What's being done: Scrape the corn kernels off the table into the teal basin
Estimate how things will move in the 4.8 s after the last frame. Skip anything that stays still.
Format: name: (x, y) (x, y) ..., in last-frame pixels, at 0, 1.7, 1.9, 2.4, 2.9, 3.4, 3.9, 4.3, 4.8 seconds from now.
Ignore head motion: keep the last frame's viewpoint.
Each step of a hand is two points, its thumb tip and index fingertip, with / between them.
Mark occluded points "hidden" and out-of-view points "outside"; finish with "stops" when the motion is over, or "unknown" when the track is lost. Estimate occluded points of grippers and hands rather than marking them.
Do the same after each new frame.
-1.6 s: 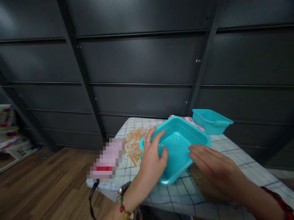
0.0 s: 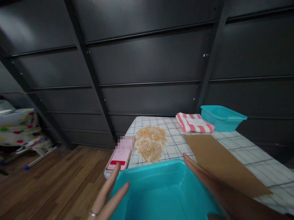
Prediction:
teal plastic basin: (161, 196) outside outside outside outside outside outside outside outside
right hand: (209, 213)/(192, 165) (193, 205)/(167, 181) (190, 210)/(168, 185) (192, 205)/(167, 183) (191, 205)/(167, 184) (177, 190)/(162, 178) (180, 199)/(164, 182) (174, 194)/(161, 176) (162, 190)/(161, 173)

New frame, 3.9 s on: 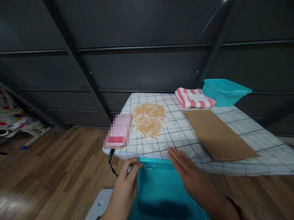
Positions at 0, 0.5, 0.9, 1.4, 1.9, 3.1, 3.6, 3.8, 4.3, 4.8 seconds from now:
teal plastic basin: (164, 191) (163, 191) (163, 192) (161, 193) (158, 193) (160, 192) (161, 193) (160, 192) (160, 186) (162, 193)
left hand: (131, 172)/(144, 166) (140, 157)/(144, 147) (132, 162)/(142, 146) (129, 162)/(143, 146) (130, 163)/(141, 147) (131, 162)/(142, 144) (139, 158)/(142, 144) (139, 159)/(141, 144) (137, 157)/(141, 144) (137, 159)/(141, 146)
right hand: (183, 168)/(167, 154) (177, 164)/(164, 150) (164, 161)/(162, 147) (164, 161)/(160, 147) (164, 160)/(159, 147) (162, 162)/(160, 147) (163, 163)/(161, 148) (166, 161)/(161, 149) stops

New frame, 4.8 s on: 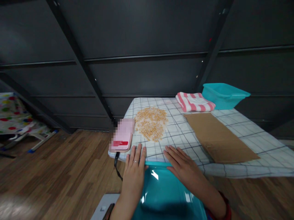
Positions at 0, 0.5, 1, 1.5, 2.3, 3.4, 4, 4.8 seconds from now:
teal plastic basin: (165, 194) (166, 193) (163, 188) (164, 191) (167, 193) (167, 194) (168, 196) (167, 203)
left hand: (141, 161)/(145, 148) (140, 162)/(145, 147) (134, 164)/(146, 148) (134, 163)/(146, 147) (144, 162)/(147, 147) (132, 170)/(153, 152) (132, 171)/(154, 153) (126, 181)/(155, 156)
right hand: (168, 163)/(163, 153) (170, 166)/(161, 158) (175, 164)/(160, 159) (171, 164)/(160, 158) (168, 164)/(160, 156) (184, 167)/(166, 158) (182, 167)/(169, 164) (181, 166)/(174, 170)

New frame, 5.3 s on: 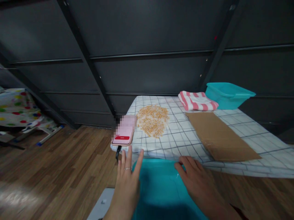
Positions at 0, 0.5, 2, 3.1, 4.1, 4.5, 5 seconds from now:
teal plastic basin: (164, 191) (164, 188) (161, 190) (165, 188) (159, 181) (167, 190) (169, 188)
left hand: (127, 173)/(141, 151) (132, 170)/(140, 153) (140, 157)/(148, 142) (132, 179)/(144, 155) (124, 187)/(142, 164) (125, 196)/(148, 167) (137, 190)/(150, 169)
right hand: (185, 166)/(176, 167) (195, 173)/(178, 163) (171, 162)/(165, 149) (175, 166)/(165, 153) (179, 161)/(166, 152) (182, 160)/(170, 150) (185, 160)/(173, 153)

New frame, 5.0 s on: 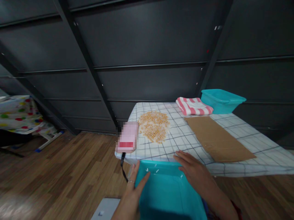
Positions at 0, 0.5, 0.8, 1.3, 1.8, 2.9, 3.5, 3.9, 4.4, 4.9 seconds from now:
left hand: (137, 195)/(150, 173) (143, 161)/(147, 149) (143, 162)/(148, 154) (142, 164)/(149, 152) (138, 162)/(146, 151) (152, 159)/(153, 140) (153, 159)/(150, 142) (148, 162)/(147, 147) stops
right hand: (182, 164)/(171, 157) (181, 163)/(170, 156) (181, 163)/(170, 156) (169, 161)/(163, 153) (167, 163)/(163, 154) (169, 164)/(161, 153) (170, 164)/(162, 154) (166, 165)/(159, 153) (158, 159)/(153, 145) (169, 165)/(167, 146)

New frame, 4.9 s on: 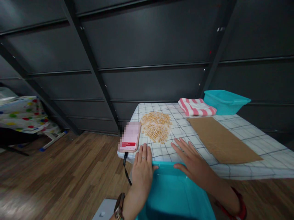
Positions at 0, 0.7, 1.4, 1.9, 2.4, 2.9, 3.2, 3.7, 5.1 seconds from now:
teal plastic basin: (171, 194) (170, 195) (171, 190) (170, 185) (170, 178) (170, 176) (170, 178) stops
brown cardboard sheet: (220, 140) (220, 140) (220, 138) (233, 131) (238, 118) (193, 115) (197, 120) (190, 127) (193, 135)
left hand: (153, 161)/(149, 147) (144, 159)/(149, 146) stops
right hand: (172, 165)/(169, 145) (181, 165)/(175, 149) (205, 144)/(209, 134) (227, 134)/(220, 130) (240, 120)/(228, 118) (190, 119)/(190, 113) (206, 119)/(195, 116) (208, 128)/(190, 129) (218, 136)/(197, 136)

